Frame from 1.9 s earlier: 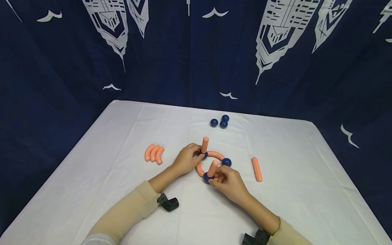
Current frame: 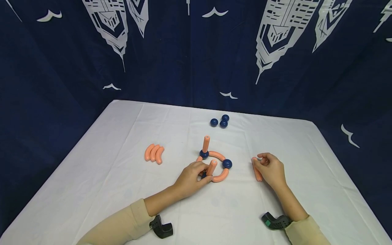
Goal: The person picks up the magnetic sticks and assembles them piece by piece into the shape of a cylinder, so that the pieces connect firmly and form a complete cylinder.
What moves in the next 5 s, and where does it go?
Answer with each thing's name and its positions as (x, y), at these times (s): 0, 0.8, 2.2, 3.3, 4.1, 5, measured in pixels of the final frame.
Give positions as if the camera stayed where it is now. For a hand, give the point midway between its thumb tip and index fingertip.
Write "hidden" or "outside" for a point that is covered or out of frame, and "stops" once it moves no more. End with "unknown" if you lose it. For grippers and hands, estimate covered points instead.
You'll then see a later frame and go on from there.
straight peach magnetic stick: (257, 169) (257, 168) (236, 154) (231, 153) (227, 149) (224, 147)
right hand: (260, 159) (259, 163) (241, 149) (232, 161) (227, 158) (229, 153)

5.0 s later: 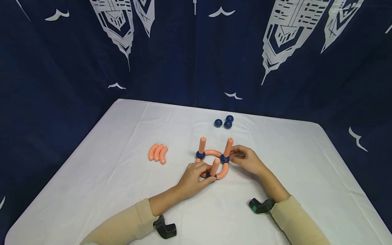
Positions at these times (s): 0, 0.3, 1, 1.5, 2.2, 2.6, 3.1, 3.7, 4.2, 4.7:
dark blue magnetic ball: (228, 125) (228, 125) (228, 125) (228, 125) (229, 126) (231, 127) (236, 131) (238, 137) (239, 142) (237, 148)
right hand: (234, 154) (239, 141) (236, 127) (233, 125) (234, 126) (236, 128) (241, 131) (241, 137) (243, 143) (241, 149)

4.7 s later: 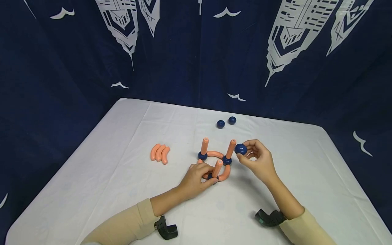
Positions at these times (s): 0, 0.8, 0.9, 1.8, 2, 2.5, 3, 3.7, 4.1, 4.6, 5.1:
straight peach magnetic stick: (231, 150) (231, 150) (231, 150) (231, 150) (231, 149) (232, 150) (236, 153) (234, 157) (230, 158) stops
dark blue magnetic ball: (241, 150) (223, 158) (223, 158) (223, 158) (223, 158) (221, 158) (217, 153) (208, 144) (204, 141) stops
left hand: (222, 177) (221, 177) (221, 177) (221, 176) (222, 177) (220, 175) (216, 170) (209, 162) (206, 158) stops
right hand: (245, 151) (227, 160) (227, 160) (236, 157) (231, 158) (230, 159) (233, 162) (232, 167) (228, 168) (228, 168) (238, 156)

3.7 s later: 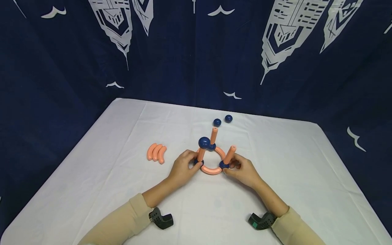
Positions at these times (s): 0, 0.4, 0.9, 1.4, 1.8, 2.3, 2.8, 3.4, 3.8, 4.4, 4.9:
right hand: (228, 166) (225, 167) (225, 166) (234, 154) (237, 138) (237, 125) (236, 120) (233, 117) (233, 119) (236, 120) (237, 123)

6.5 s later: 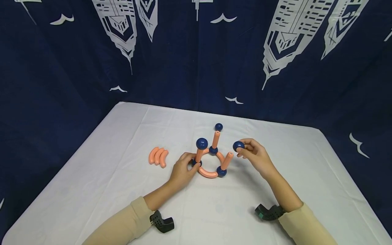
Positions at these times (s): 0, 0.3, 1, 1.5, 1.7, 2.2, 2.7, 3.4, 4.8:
straight peach magnetic stick: (227, 161) (227, 161) (227, 161) (227, 161) (227, 161) (225, 161) (225, 162) (224, 164) (218, 167)
dark blue magnetic ball: (202, 144) (202, 144) (202, 144) (202, 144) (202, 144) (202, 144) (202, 143) (202, 143) (207, 134)
dark blue magnetic ball: (238, 146) (237, 148) (233, 149) (230, 149) (230, 149) (230, 149) (231, 150) (230, 152) (223, 155)
left hand: (204, 160) (204, 160) (204, 160) (204, 160) (204, 160) (204, 160) (204, 160) (204, 160) (208, 151)
right hand: (242, 146) (241, 147) (236, 149) (232, 151) (231, 155) (225, 168) (225, 169) (225, 172) (220, 176)

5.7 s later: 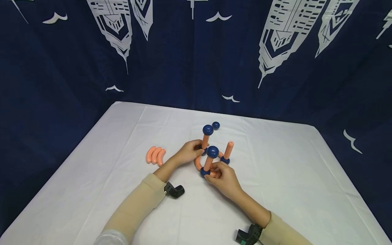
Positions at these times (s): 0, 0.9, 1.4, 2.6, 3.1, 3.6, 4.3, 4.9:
curved peach magnetic stick: (160, 158) (160, 158) hidden (164, 155) (167, 154) (178, 161) (190, 149) (199, 141)
left hand: (210, 147) (207, 147) (190, 152) (169, 156) (174, 153) (185, 156) (198, 143) (205, 135)

